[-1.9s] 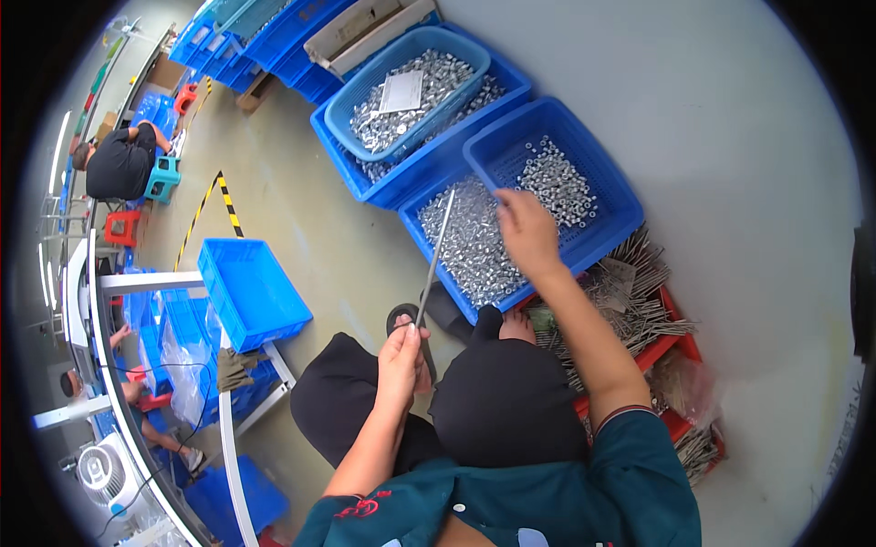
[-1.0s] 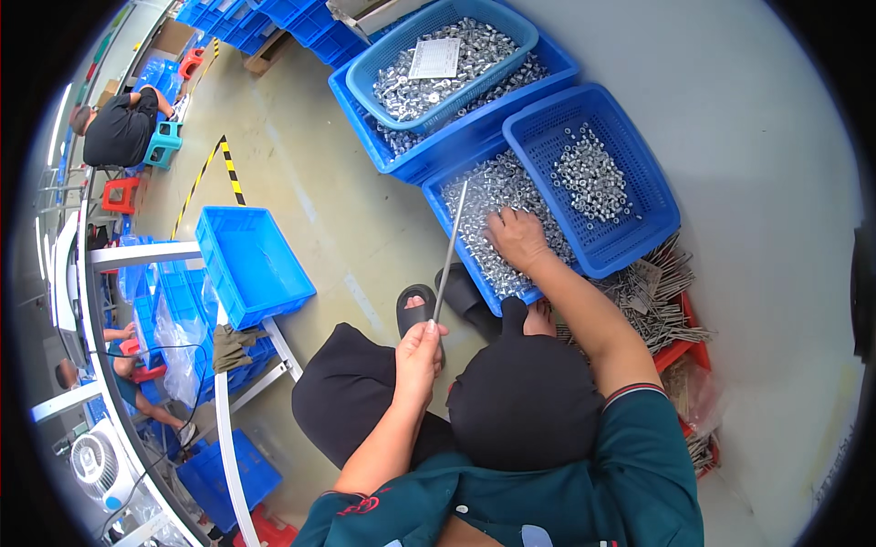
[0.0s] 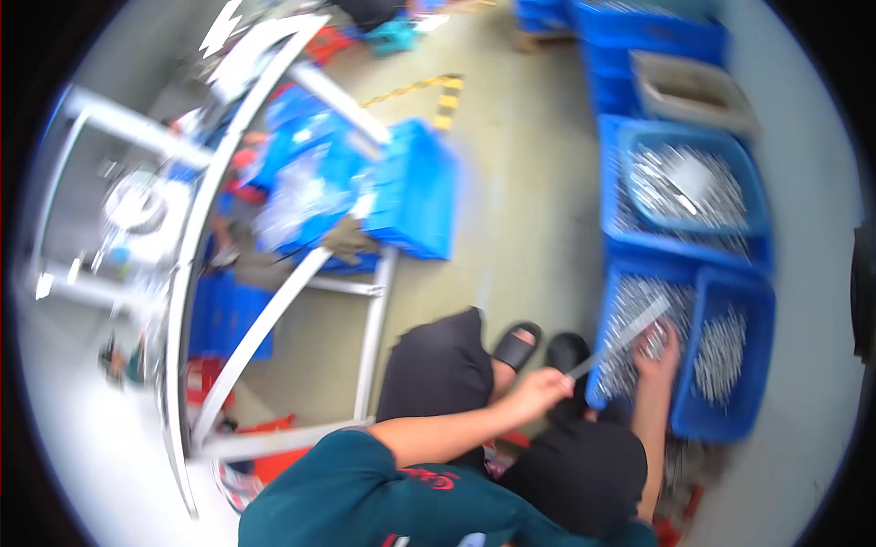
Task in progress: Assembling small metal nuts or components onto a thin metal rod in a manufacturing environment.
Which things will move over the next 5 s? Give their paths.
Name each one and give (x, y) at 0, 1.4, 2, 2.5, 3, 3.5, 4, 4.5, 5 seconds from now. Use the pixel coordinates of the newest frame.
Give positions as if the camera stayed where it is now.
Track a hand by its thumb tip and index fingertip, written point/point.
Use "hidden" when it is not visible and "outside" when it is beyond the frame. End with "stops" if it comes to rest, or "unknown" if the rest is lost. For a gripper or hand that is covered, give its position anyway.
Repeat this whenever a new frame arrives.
thin metal rod: (615, 341) (613, 349) (619, 332) (630, 298) (631, 310) (625, 318) (624, 324) stops
handful of small metal nuts: (653, 341) (664, 334) (696, 334) (721, 331) (714, 330) (709, 328) (701, 322) stops
left hand: (569, 384)/(570, 391) (553, 382)/(550, 396) (542, 364)/(540, 371) (554, 346)/(558, 362) (552, 352)/(553, 366) (547, 353)/(544, 367) (545, 352)/(541, 362) (549, 350)/(544, 361) (552, 349)/(545, 361)
right hand: (666, 323)/(658, 323) (671, 307)/(661, 311) (701, 298)/(685, 302) (730, 282)/(711, 288) (729, 286)/(707, 290) (722, 282)/(704, 287) (717, 285)/(692, 284) (714, 288)/(686, 284) (708, 289)/(684, 292)

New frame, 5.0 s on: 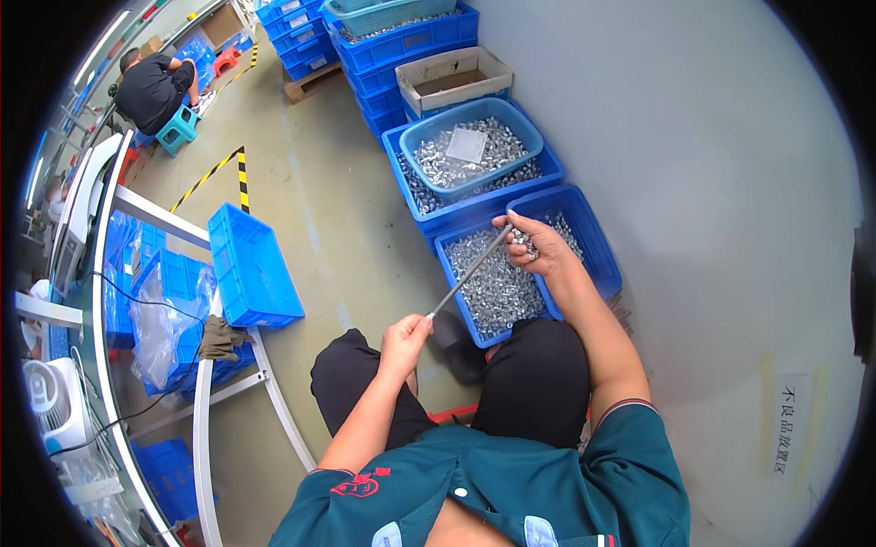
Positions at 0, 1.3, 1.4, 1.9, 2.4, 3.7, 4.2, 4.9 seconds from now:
thin metal rod: (471, 271) (472, 250) (469, 246) (471, 268) stops
left hand: (428, 320)/(429, 332) (436, 301)/(440, 317) (433, 303)/(439, 318) (429, 322)/(433, 334) stops

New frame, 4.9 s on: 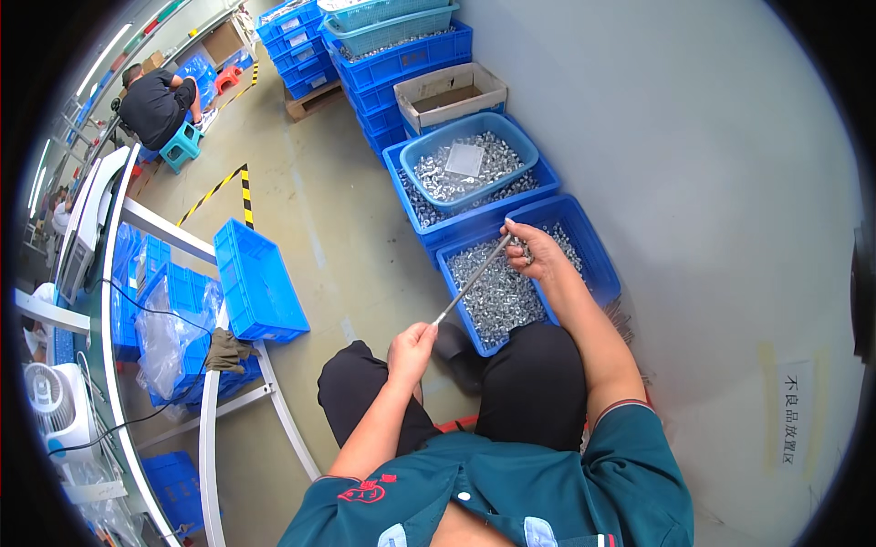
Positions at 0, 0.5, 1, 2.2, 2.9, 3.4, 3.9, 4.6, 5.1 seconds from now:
thin metal rod: (472, 279) (476, 275) (472, 275) (453, 254) (468, 279) (471, 277) (466, 277) (480, 240) (469, 240)
handful of small metal nuts: (523, 249) (523, 245) (522, 247) (518, 247) (525, 249) (532, 246) (524, 248) (499, 271) (508, 256)
left hand: (432, 326)/(432, 337) (438, 325)/(439, 340) (435, 327)/(437, 341) (422, 317)/(429, 333) (429, 326)/(426, 339) (428, 324)/(425, 334) (426, 325)/(424, 338) (451, 294)/(453, 316) (441, 297)/(446, 318)
right hand: (509, 220)/(505, 231) (514, 215)/(506, 225) (513, 214)/(504, 222) (510, 222)/(500, 231) (507, 224)/(500, 230) (510, 223)/(504, 230) (504, 220)/(499, 228) (468, 258)/(461, 261) (499, 234)/(490, 246)

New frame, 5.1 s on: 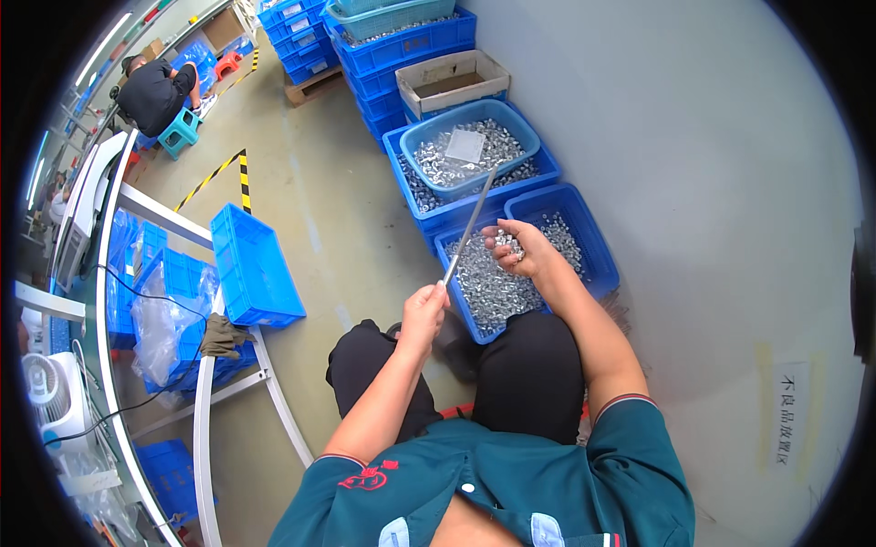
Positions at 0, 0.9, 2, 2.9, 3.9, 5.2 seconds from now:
thin metal rod: (469, 226) (466, 268) (459, 253) (470, 269) (462, 254) (467, 267)
handful of small metal nuts: (508, 243) (515, 237) (514, 240) (519, 237) (517, 250) (523, 235)
left hand: (439, 283)/(444, 304) (430, 321)/(430, 340) (428, 309)/(432, 327) (432, 320)/(433, 338) (430, 311)/(433, 327) (428, 321)/(427, 336)
right hand: (499, 221)/(490, 232) (503, 205)/(497, 214) (500, 215)/(495, 221) (509, 204)/(499, 210) (495, 219)/(482, 227) (505, 207)/(499, 216)

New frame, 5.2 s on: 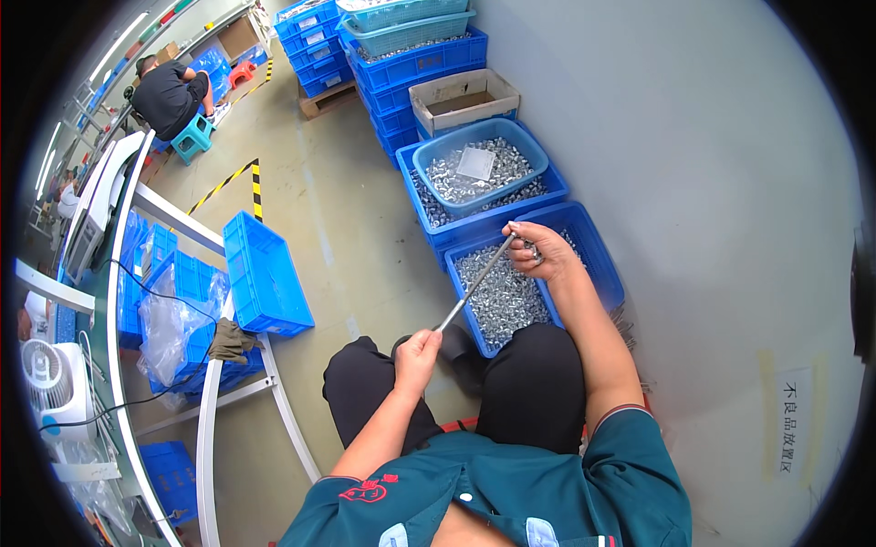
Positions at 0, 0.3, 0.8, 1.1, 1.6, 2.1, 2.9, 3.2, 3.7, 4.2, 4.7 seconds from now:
thin metal rod: (476, 282) (473, 281) (475, 275) (476, 279) (471, 265) (461, 264) (473, 281) (478, 282) (477, 281) (474, 272) (470, 274)
handful of small metal nuts: (531, 250) (526, 251) (531, 247) (529, 253) (510, 278) (519, 261) (525, 250) (526, 250) (526, 253) (513, 265) (522, 252)
right hand: (514, 223)/(508, 232) (507, 224)/(500, 233) (520, 220)/(510, 226) (516, 222)/(509, 228) (482, 256)/(481, 264) (510, 241)/(501, 250) (518, 222)/(505, 230) (521, 221)/(504, 228) (514, 227)/(502, 224) (490, 241)/(486, 242) (512, 225)/(501, 234)

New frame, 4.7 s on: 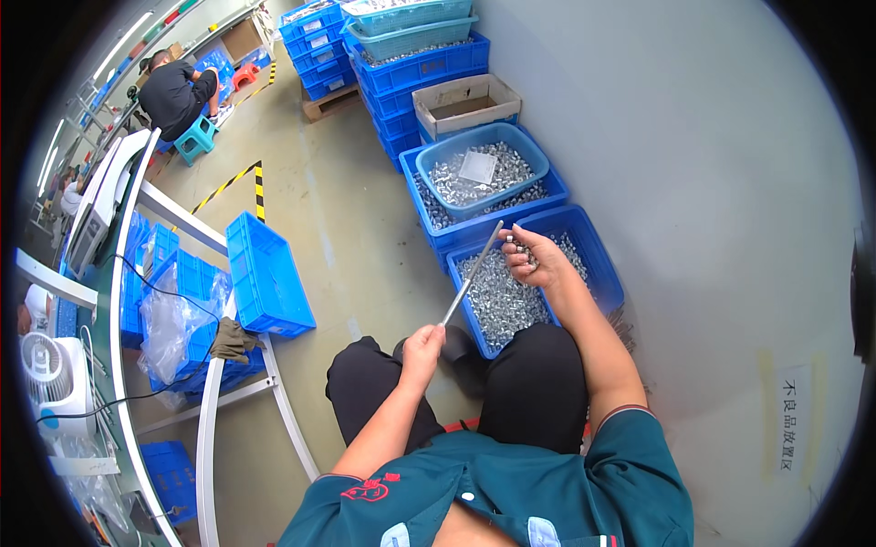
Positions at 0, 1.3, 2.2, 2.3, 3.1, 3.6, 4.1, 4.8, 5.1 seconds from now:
handful of small metal nuts: (524, 253) (522, 254) (507, 276) (510, 272) (531, 254) stops
right hand: (514, 227)/(504, 236) (512, 238)/(501, 240) (480, 261)/(476, 265) (491, 258)/(484, 262) (523, 221)/(510, 231) (516, 230)/(508, 244) (515, 232)/(509, 246) (519, 233)/(510, 243) (518, 238)/(512, 233)

